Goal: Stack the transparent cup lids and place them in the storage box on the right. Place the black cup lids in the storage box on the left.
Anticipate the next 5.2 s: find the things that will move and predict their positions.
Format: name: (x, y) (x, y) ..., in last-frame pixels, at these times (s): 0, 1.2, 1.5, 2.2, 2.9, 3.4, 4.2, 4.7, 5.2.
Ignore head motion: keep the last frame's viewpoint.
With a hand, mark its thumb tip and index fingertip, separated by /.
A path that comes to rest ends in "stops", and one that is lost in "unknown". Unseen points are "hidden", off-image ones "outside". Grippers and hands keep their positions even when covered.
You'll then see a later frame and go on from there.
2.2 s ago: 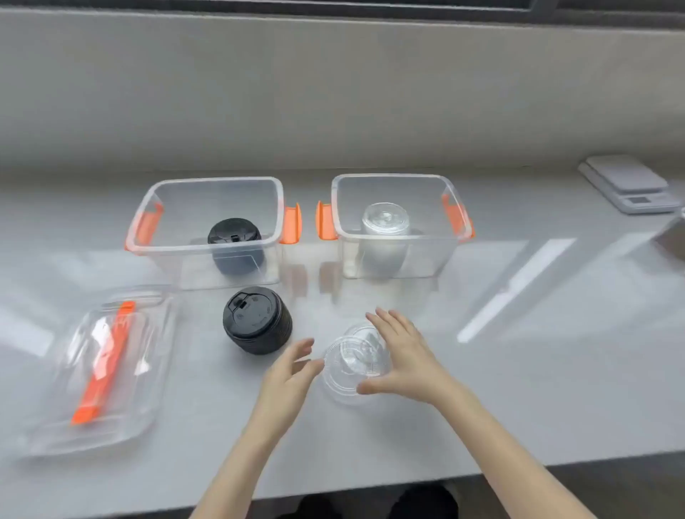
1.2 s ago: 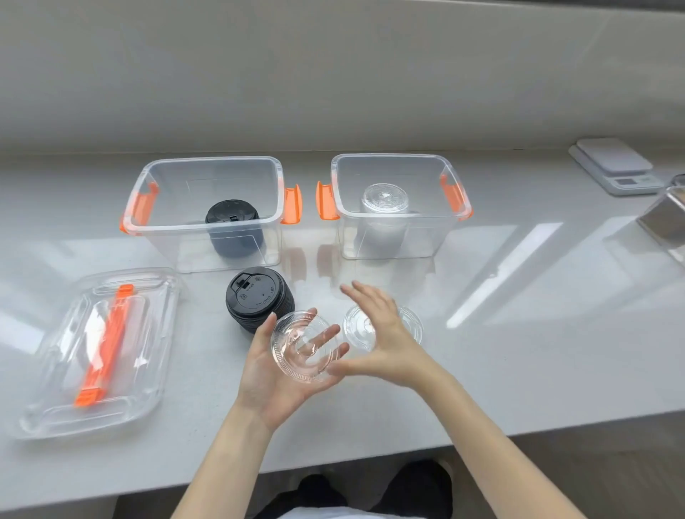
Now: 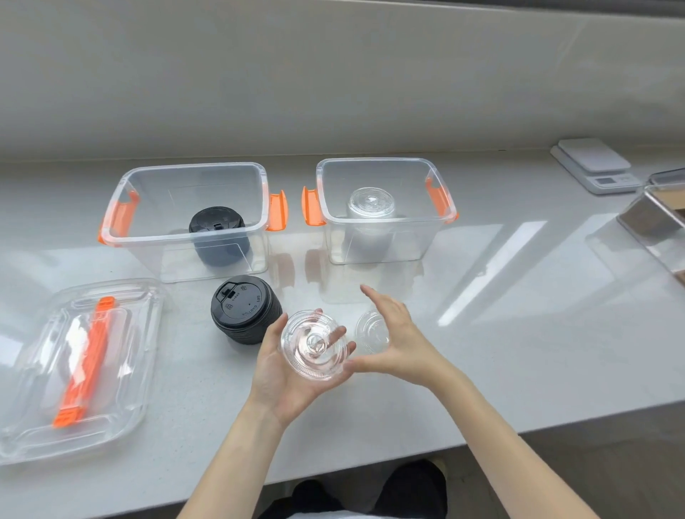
stack of transparent cup lids: (315, 345) (322, 311) (335, 241) (377, 181) (374, 199) (367, 199) stops
stack of black cup lids: (245, 308) (245, 308) (245, 308) (245, 308) (245, 308) (245, 308) (246, 306) (173, 198) (196, 186)
left hand: (295, 314)/(326, 311) (297, 280)/(341, 280) (306, 211)/(343, 218) (361, 183)/(366, 185) (353, 188)/(348, 194) (306, 190)/(322, 180) (231, 308)/(229, 310) (155, 197)/(138, 188) (183, 174)/(186, 194)
right hand: (345, 366)/(359, 284) (321, 357)/(327, 261) (382, 214)/(344, 215) (397, 176)/(398, 175) (395, 184)/(395, 185) (348, 166)/(333, 160) (260, 290)/(268, 291) (209, 186)/(214, 189) (196, 163)/(214, 190)

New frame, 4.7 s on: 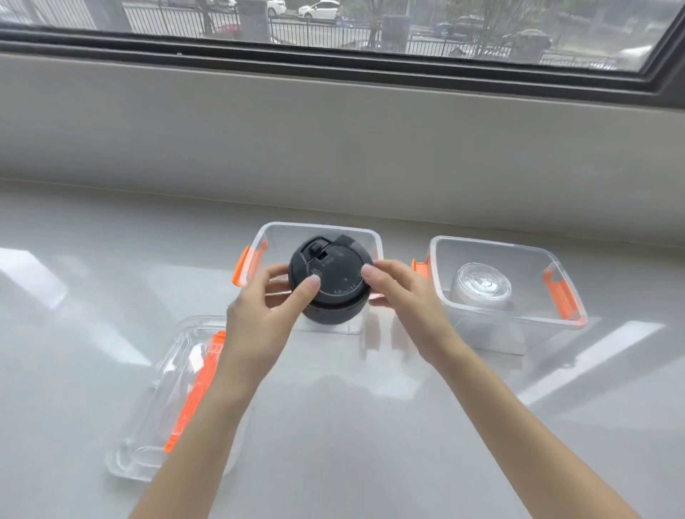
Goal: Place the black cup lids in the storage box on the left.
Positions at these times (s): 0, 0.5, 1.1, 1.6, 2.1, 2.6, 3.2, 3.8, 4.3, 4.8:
stack of black cup lids: (331, 278) (323, 250) (322, 268) stops
left hand: (317, 276)/(306, 267) (315, 238)/(309, 253) (316, 259)/(309, 273) (318, 257)/(313, 270) (352, 211)/(347, 209) (487, 264)/(489, 270) (478, 277)/(464, 275) (480, 279)/(463, 284) (482, 279)/(463, 284) (437, 263)/(452, 258)
right hand: (362, 270)/(356, 267) (329, 230)/(333, 252) (333, 247)/(338, 262) (332, 247)/(327, 257) (404, 188)/(393, 197) (551, 244)/(535, 243) (506, 271)/(500, 282) (501, 275)/(493, 285) (498, 276)/(493, 286) (499, 240)/(486, 236)

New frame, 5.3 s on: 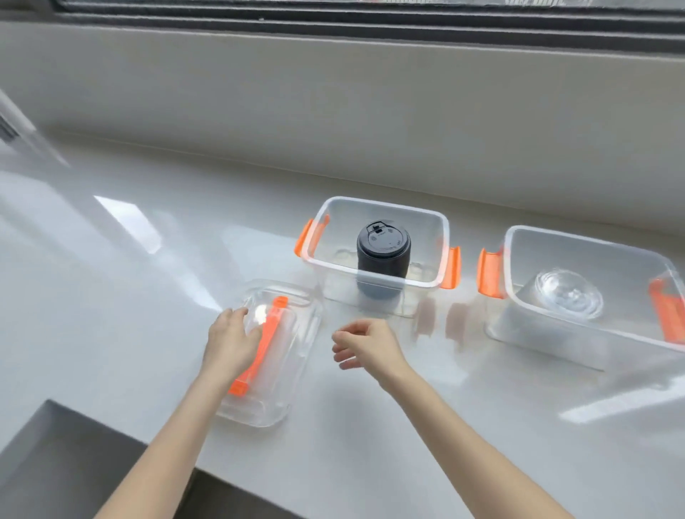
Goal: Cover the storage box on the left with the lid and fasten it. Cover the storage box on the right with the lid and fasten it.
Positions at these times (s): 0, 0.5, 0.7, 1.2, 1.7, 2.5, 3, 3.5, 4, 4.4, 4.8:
clear box lid with orange handle: (262, 349) (262, 348) (254, 346) (310, 199) (372, 225) (375, 237) stops
clear box lid with orange handle: hidden hidden hidden (263, 351) (263, 351) (263, 351) (263, 351) (263, 351) (263, 351) (260, 351) (290, 374)
left hand: (255, 329)/(244, 313) (234, 344)/(227, 326) (223, 341)/(215, 322) (272, 203)/(289, 210) (310, 214)/(315, 223) (317, 231)/(295, 219) (319, 237)/(306, 230) (310, 235)/(315, 235) (268, 277)/(277, 270) (230, 341)/(222, 320) (229, 363)/(226, 348)
right hand: (336, 339)/(334, 343) (307, 365)/(303, 372) (296, 354)/(294, 365) (333, 199)/(333, 179) (364, 262)/(361, 240) (414, 247)/(424, 228) (430, 259)/(435, 273) (442, 258)/(442, 280) (362, 254)/(356, 250) (289, 364)/(307, 342) (341, 361)/(342, 341)

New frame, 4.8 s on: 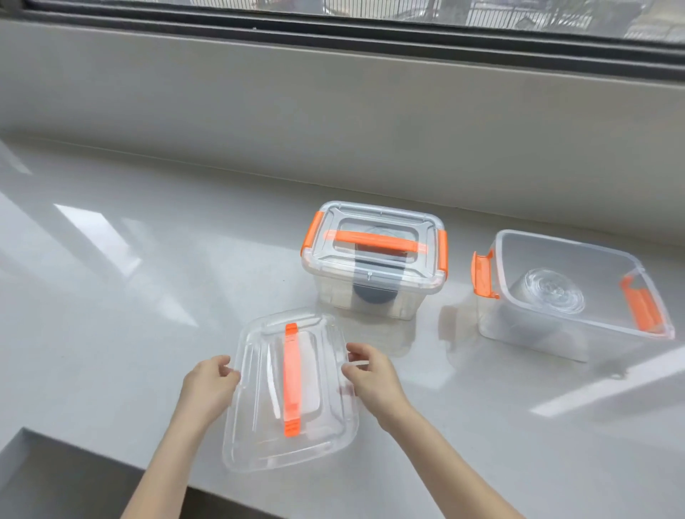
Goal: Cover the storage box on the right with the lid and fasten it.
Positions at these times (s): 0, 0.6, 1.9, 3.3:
clear box lid with orange handle: (292, 383) (624, 366) (573, 277) (559, 278)
left hand: (231, 375)/(225, 360) (501, 361)/(506, 371) (516, 238)/(510, 261) (508, 265)/(502, 252)
right hand: (347, 366)/(345, 347) outside/(679, 299) (591, 324)/(571, 304) (657, 298)/(641, 278)

